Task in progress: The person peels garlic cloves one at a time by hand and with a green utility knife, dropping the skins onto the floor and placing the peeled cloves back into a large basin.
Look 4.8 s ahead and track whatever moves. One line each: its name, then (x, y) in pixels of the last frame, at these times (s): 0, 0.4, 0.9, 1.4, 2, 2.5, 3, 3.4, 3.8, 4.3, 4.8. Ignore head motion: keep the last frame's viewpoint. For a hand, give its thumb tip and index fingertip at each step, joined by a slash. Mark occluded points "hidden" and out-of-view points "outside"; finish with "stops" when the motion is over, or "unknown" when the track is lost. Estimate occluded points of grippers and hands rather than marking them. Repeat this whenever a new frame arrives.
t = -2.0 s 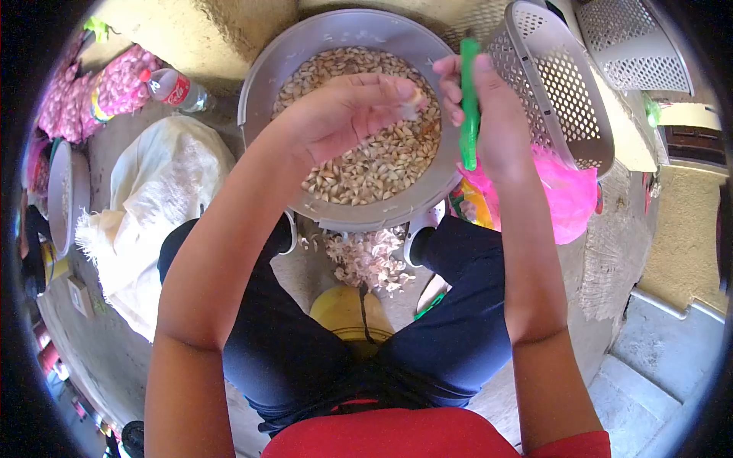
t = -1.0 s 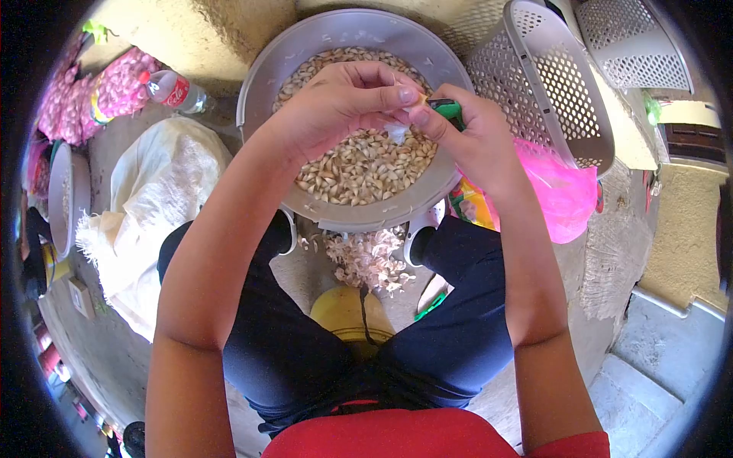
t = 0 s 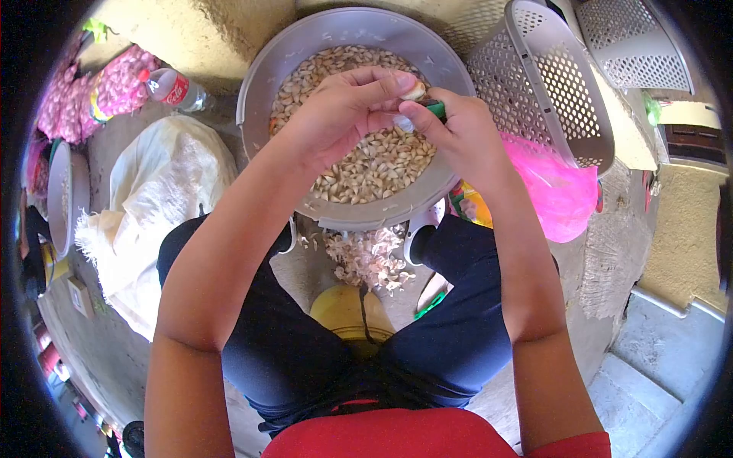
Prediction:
green utility knife: (436, 113) (410, 125) (448, 120) (443, 109) (428, 121) (453, 127) (448, 126) (448, 127) stops
left hand: (400, 74)/(413, 83) (394, 75)/(404, 87) (399, 71)/(416, 82) (409, 84)/(403, 78) (402, 92)/(393, 87) (396, 73)/(394, 74) (406, 96)/(405, 84) (401, 92)/(398, 84) (404, 94)/(396, 95) (394, 76)/(397, 79) (403, 92)/(404, 78)
right hand: (399, 112)/(417, 113) (378, 131)/(406, 125) (407, 100)/(415, 82) (411, 106)/(421, 83) (403, 124)/(412, 95) (419, 95)/(420, 84) (427, 88)/(419, 91) (424, 88)/(420, 96) (415, 89)/(413, 96) (424, 87)/(410, 82) (419, 94)/(411, 94)

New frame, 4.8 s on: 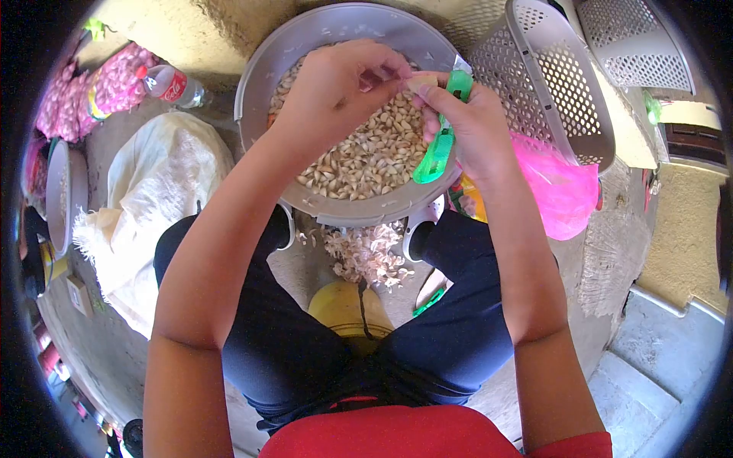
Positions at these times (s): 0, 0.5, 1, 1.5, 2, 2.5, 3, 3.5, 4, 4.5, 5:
green utility knife: (446, 126) (434, 133) (442, 139) (434, 132) (435, 138) (435, 138) (436, 141) (439, 128) (434, 141) (452, 165) (459, 158)
single garlic clove: (421, 82) (414, 87) (409, 103) (407, 99) (394, 85) (413, 79) (418, 79) (409, 82) (409, 87) (398, 145) (415, 124)
left hand: (403, 86)/(404, 72) (391, 95)/(391, 90) (391, 112)/(389, 111) (393, 99)/(387, 102) (388, 75)/(394, 84) (394, 72)/(399, 81) (403, 72)/(405, 80) (404, 86)/(400, 91) (399, 80)/(395, 90) (381, 141)/(370, 145) (392, 129)/(388, 126)
right hand: (419, 88)/(411, 88) (416, 86)/(406, 83) (413, 101)/(402, 110) (389, 116)/(401, 114) (406, 90)/(403, 70) (413, 93)/(402, 74) (434, 86)/(407, 67) (404, 88)/(408, 74) (413, 83)/(400, 89) (408, 142)/(408, 154) (425, 118)/(411, 125)

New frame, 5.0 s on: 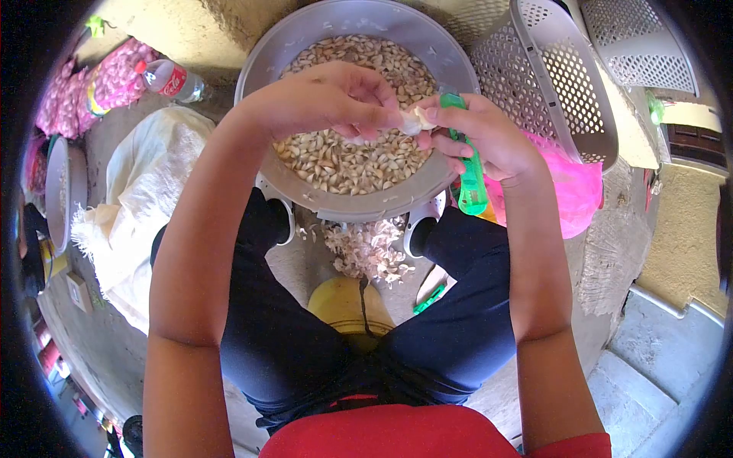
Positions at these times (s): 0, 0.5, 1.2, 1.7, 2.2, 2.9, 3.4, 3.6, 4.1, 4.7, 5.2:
green utility knife: (464, 153) (457, 145) (443, 140) (441, 139) (444, 125) (436, 132) (426, 140) (429, 140) (470, 130) (469, 131) (462, 130)
single garlic clove: (419, 118) (418, 97) (422, 81) (424, 76) (414, 79) (415, 76) (417, 75) (423, 75) (478, 72) (463, 75) (454, 73)
papery garlic skin: hidden hidden (423, 105) (423, 102) (405, 98) (412, 99) (416, 100) (417, 93) (399, 213) hidden hidden
left hand: (396, 122)/(391, 119) (410, 108)/(414, 86) (408, 104)/(407, 94) (421, 106)/(413, 93) (404, 75)/(397, 81) (413, 84)/(405, 75) (413, 84)/(407, 76) (412, 77)/(409, 68) (408, 206)/(407, 201) (398, 278)/(403, 278) (384, 285)/(393, 281)
right hand: (429, 112)/(415, 119) (430, 92)/(418, 104) (427, 78)/(422, 85) (432, 74)/(421, 74) (416, 81)/(411, 78) (419, 80)/(409, 74) (425, 78)/(412, 72) (437, 76)/(420, 73) (486, 60)/(470, 66) (467, 63)/(453, 67) (457, 61)/(443, 67)

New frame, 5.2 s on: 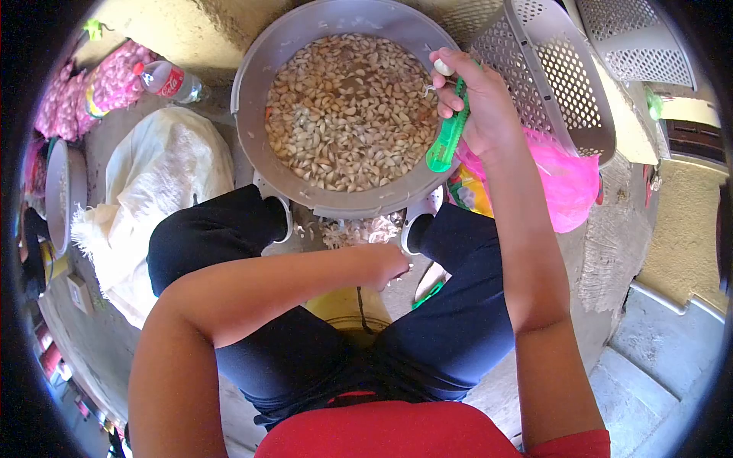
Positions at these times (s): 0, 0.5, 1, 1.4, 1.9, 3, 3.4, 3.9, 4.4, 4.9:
green utility knife: (452, 123) (453, 120) (441, 137) (433, 141) (451, 124) (462, 113) (446, 101) (446, 101) (440, 104) (454, 110)
single garlic clove: (443, 66) (442, 67) (419, 85) (408, 88) (403, 77) (401, 83) (401, 92) (401, 92) (402, 88) (401, 74)
left hand: (380, 281)/(389, 277) (387, 286)/(391, 282) (400, 130)/(394, 128) (404, 86)/(401, 81) (405, 91)/(410, 79) (394, 102)/(407, 78) (393, 111)/(410, 85) (391, 110)/(410, 88) (394, 110)/(410, 85) (398, 95)/(407, 73)
right hand: (445, 54)/(433, 60) (443, 57)/(432, 60) (426, 70)/(407, 84) (415, 71)/(401, 88) (440, 70)/(421, 82) (425, 88)/(432, 97) (408, 106)/(418, 100) (407, 103)/(420, 102) (403, 106)/(405, 106) (416, 97)/(422, 110)

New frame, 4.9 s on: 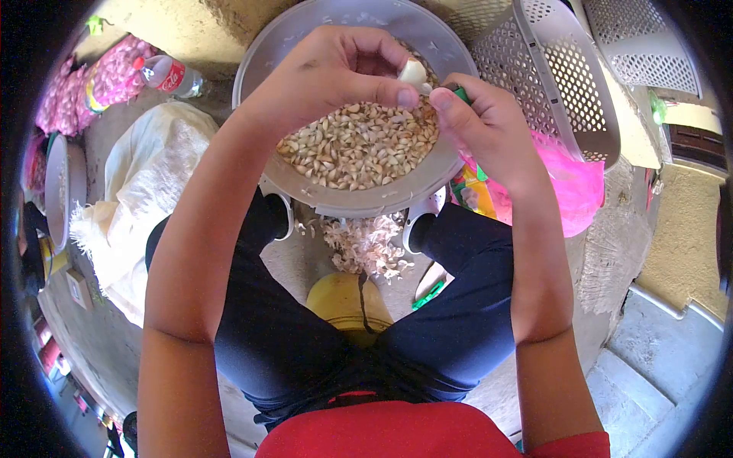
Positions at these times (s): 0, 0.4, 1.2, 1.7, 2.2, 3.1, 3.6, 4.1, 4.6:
green utility knife: (465, 114) (444, 118) (454, 176) (514, 144) (386, 214) (431, 207) (415, 202) (383, 152) (444, 62)
single garlic clove: (412, 76) (405, 50) (412, 122) hidden hidden hidden hidden hidden hidden
small handful of garlic cloves: hidden hidden hidden hidden hidden hidden (362, 126) (363, 114) (398, 89)
left hand: (409, 98)/(418, 74) (404, 54)/(418, 53) (408, 138)/(413, 114) (418, 163)/(414, 129) (364, 159)/(355, 144) (368, 125)/(368, 111) (365, 124)/(362, 119) (368, 100)/(369, 100) (413, 84)/(416, 90)
right hand: (427, 101)/(432, 112) (411, 120)/(425, 122) (413, 159)/(415, 145) (511, 92)/(497, 96) (385, 225)/(391, 214) (372, 223)/(369, 209) (353, 219)/(352, 208) (382, 159)/(391, 140) (424, 61)/(433, 54)

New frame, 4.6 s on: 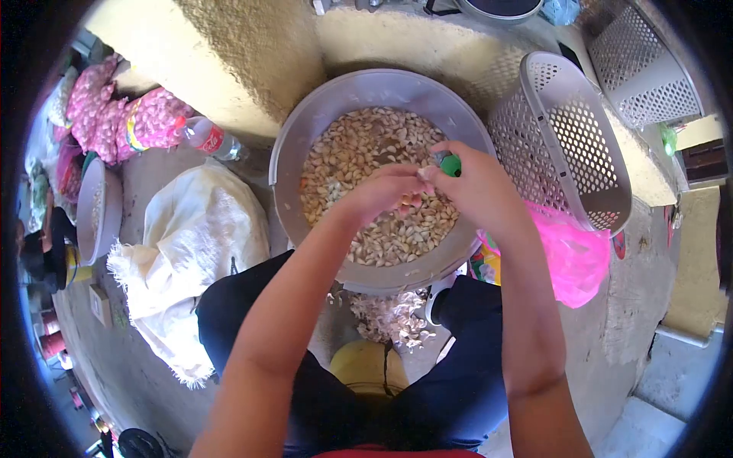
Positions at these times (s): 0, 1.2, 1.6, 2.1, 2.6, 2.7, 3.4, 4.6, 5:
green utility knife: (451, 167) (431, 202) (439, 199) (455, 196) (449, 198) (441, 200) (451, 213) (430, 229) (430, 229)
small handful of garlic cloves: (415, 189) (376, 185) (378, 174) (382, 167) (389, 177) (390, 180) (353, 170) (376, 225) (377, 222)
left hand: (427, 184)/(430, 188) (379, 158)/(398, 172) (380, 150)/(392, 158) (382, 153)/(394, 153) (389, 157)/(407, 161) (387, 157)/(408, 164) (356, 146)/(376, 153) (386, 251)/(393, 233) (386, 239)/(391, 236)
right hand: (433, 170)/(443, 158) (406, 176)/(408, 164) (405, 174)/(405, 162) (415, 180)/(417, 162) (415, 184)/(424, 168) (409, 187)/(419, 169) (426, 191)/(428, 179) (402, 252)/(407, 228) (399, 248)/(412, 231)

